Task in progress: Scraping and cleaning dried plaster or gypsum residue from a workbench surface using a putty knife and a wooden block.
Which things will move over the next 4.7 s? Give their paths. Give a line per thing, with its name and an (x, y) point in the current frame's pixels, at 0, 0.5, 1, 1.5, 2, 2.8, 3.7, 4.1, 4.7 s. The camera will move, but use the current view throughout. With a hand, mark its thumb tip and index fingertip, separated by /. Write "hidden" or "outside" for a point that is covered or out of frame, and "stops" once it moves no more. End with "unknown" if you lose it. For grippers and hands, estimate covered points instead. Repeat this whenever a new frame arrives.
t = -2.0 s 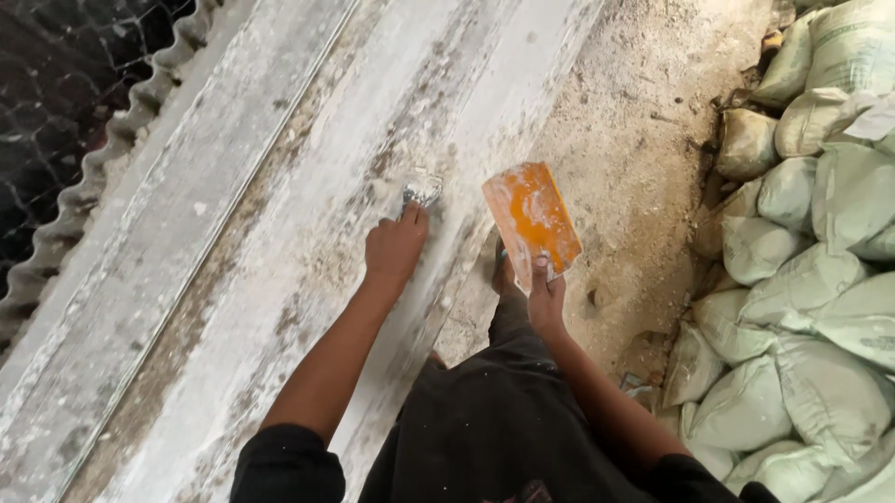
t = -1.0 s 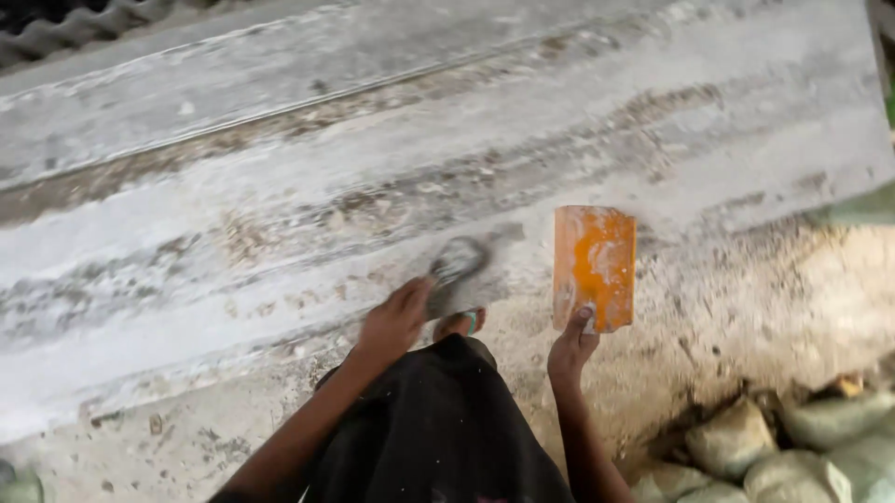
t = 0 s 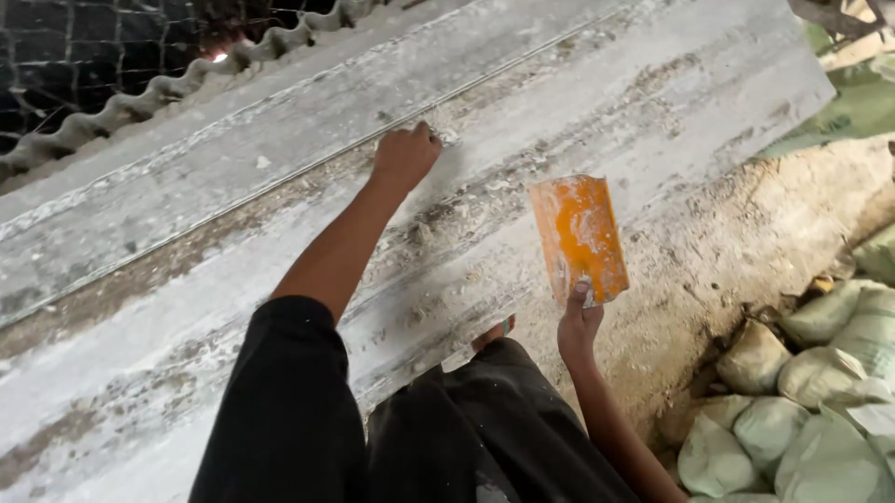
metal putty knife with purple and yellow handle: (435, 137) (435, 146) (433, 206) (398, 278) (458, 217) (105, 441) stops
flat orange rectangular scraper: (579, 239) (608, 267) (586, 260) (571, 250) (543, 230) (294, 379) (323, 313) (296, 453) (450, 347)
left hand: (416, 152)/(415, 144) (425, 162)/(431, 153) (378, 242)/(425, 216) (376, 316)/(398, 289) (447, 262)/(445, 235) (286, 389)/(286, 370) (303, 317)/(293, 296) (296, 485)/(324, 459) (443, 366)/(465, 351)
right hand: (583, 287)/(576, 278) (613, 309)/(606, 295) (595, 298)/(587, 283) (570, 288)/(569, 277) (554, 277)/(542, 256) (372, 394)/(329, 386) (498, 284)/(514, 252) (542, 295)/(539, 288) (618, 308)/(590, 299)

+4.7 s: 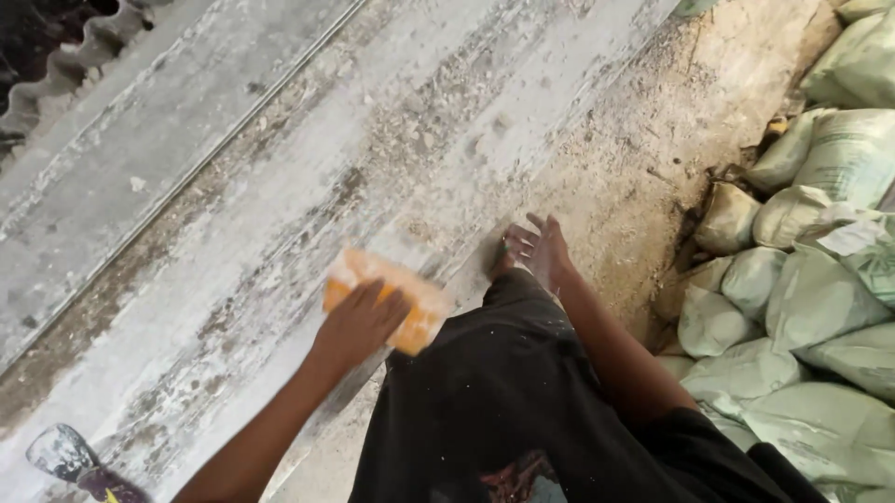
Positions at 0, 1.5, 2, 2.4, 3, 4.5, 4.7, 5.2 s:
flat orange rectangular scraper: (387, 299) (506, 147) (324, 293) (351, 231) (353, 122) (445, 152) (431, 132) (433, 91)
left hand: (386, 319)/(403, 298) (505, 182)/(495, 151) (318, 295)/(288, 290) (315, 265)/(290, 256) (358, 161)/(352, 159) (429, 153)/(421, 155) (422, 136)/(410, 138) (420, 88)/(411, 87)
right hand: (550, 217)/(526, 216) (595, 168)/(587, 161) (465, 160)/(463, 136) (473, 165)/(476, 136) (472, 171)/(474, 142) (565, 93)/(559, 70) (546, 89)/(538, 63) (569, 78)/(572, 46)

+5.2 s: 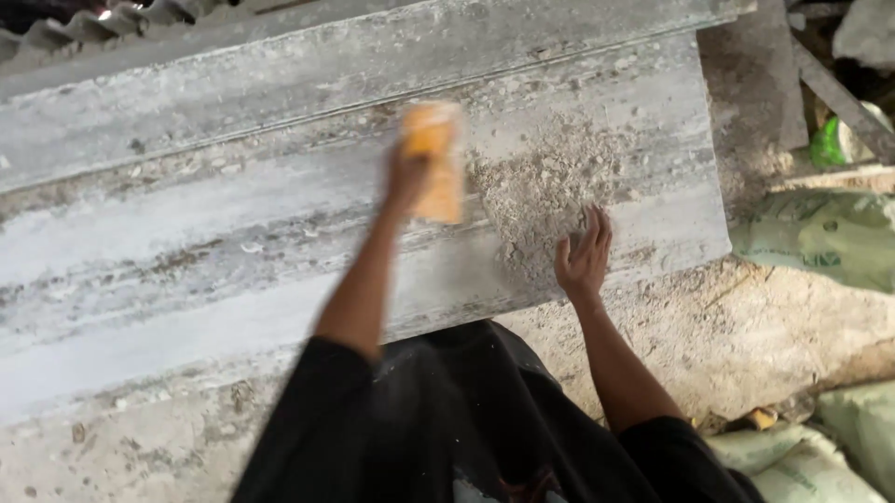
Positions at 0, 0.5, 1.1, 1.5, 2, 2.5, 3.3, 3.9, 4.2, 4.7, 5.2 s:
flat orange rectangular scraper: (434, 162) (368, 241) (490, 208) (427, 216) (536, 240) (564, 262) (539, 279) (447, 268) (576, 293) (471, 257) (509, 233)
left hand: (420, 153)/(418, 146) (358, 249)/(386, 244) (477, 200)/(480, 201) (426, 218)/(433, 215) (521, 243)/(536, 242) (557, 275)/(561, 275) (535, 283)/(538, 279) (445, 281)/(466, 278) (571, 306)/(580, 302) (481, 250)/(487, 226) (516, 223)/(518, 199)
right hand: (564, 234)/(588, 207) (619, 328)/(630, 320) (618, 351)/(610, 342) outside (534, 341)/(525, 322) (553, 330)/(521, 302) (582, 335)/(557, 313) (584, 341)/(559, 323) (585, 334)/(560, 315) (562, 320)/(532, 305) (575, 332)/(550, 313)

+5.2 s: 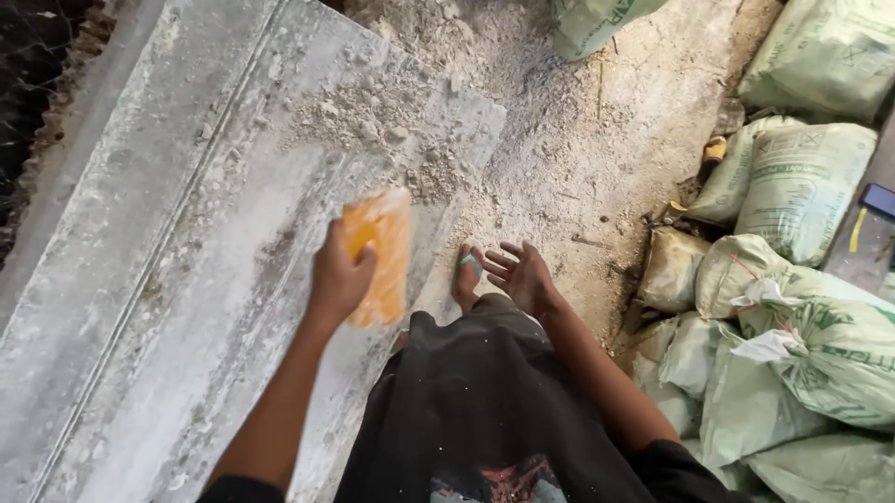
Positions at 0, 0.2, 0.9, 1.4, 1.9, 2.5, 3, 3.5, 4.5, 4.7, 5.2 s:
flat orange rectangular scraper: (378, 257) (357, 289) (400, 298) (393, 324) (415, 316) (469, 245) (379, 294) (408, 258) (453, 189) (400, 218) (429, 142)
left hand: (371, 247)/(354, 225) (358, 273)/(346, 249) (391, 311)/(399, 283) (413, 333)/(417, 318) (438, 312)/(438, 307) (479, 264)/(475, 253) (391, 274)/(381, 242) (418, 219)/(417, 186) (437, 183)/(413, 166) (388, 211)/(365, 190) (427, 176)/(416, 153)
right hand: (527, 241)/(497, 244) (533, 241)/(506, 242) (525, 240)/(500, 249) (526, 260)/(499, 263) (555, 275)/(527, 272) (543, 270)/(517, 269) (526, 259)/(502, 261) (494, 256)/(467, 265) (519, 227)/(494, 231) (522, 236)/(502, 238) (503, 256)/(495, 249)

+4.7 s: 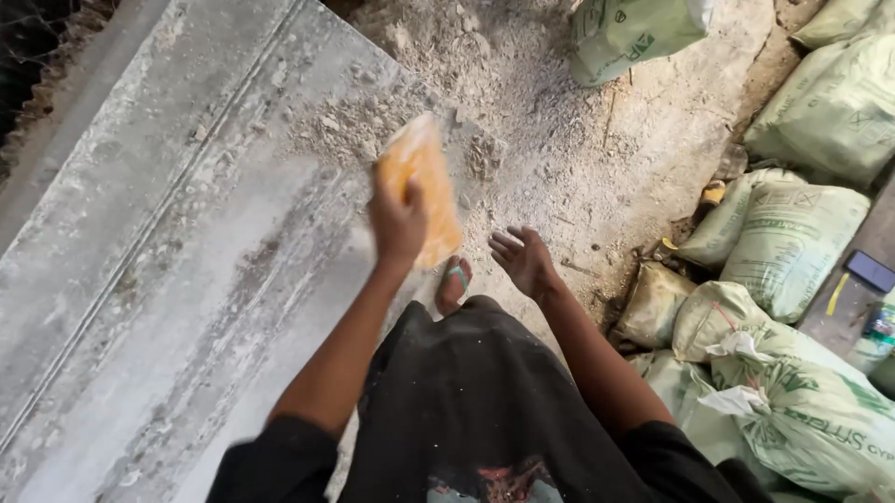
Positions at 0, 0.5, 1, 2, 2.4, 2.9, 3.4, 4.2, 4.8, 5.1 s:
flat orange rectangular scraper: (421, 190) (462, 117) (438, 194) (354, 277) (412, 172) (275, 228) (217, 273) (327, 158) (322, 345) (405, 176)
left hand: (411, 181)/(389, 156) (454, 151)/(446, 126) (456, 210)/(469, 198) (365, 301)/(381, 277) (422, 183)/(431, 174) (291, 254)/(293, 213) (214, 258)/(190, 252) (309, 155)/(278, 136) (336, 370)/(356, 344) (419, 199)/(426, 190)
right hand: (527, 229)/(506, 230) (505, 247)/(496, 241) (501, 244)/(488, 241) (493, 208)/(507, 192) (492, 180)/(502, 161) (473, 172)/(491, 161) (476, 179)/(496, 165) (474, 179)/(493, 166) (467, 195)/(481, 180) (492, 186)/(507, 168)

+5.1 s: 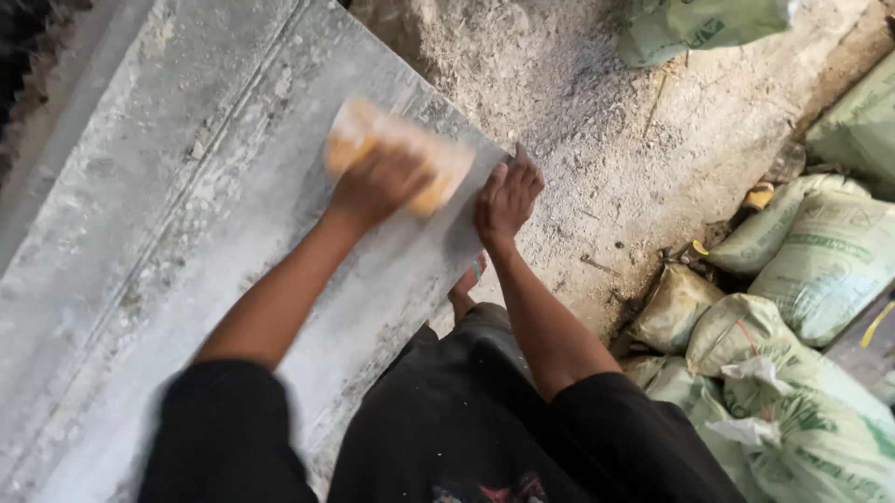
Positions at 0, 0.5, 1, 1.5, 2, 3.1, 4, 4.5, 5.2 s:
flat orange rectangular scraper: (399, 156) (421, 246) (420, 116) (378, 348) (289, 458) outside outside outside outside
left hand: (415, 183)/(422, 172) (435, 268)/(453, 239) (411, 136)/(437, 111) (381, 370)/(384, 345) (280, 477)/(262, 490) outside outside outside outside
right hand: (500, 169)/(518, 148) (541, 267)/(546, 249) (484, 264)/(479, 259) (446, 241)/(443, 240) (337, 333)/(350, 328) outside outside outside outside

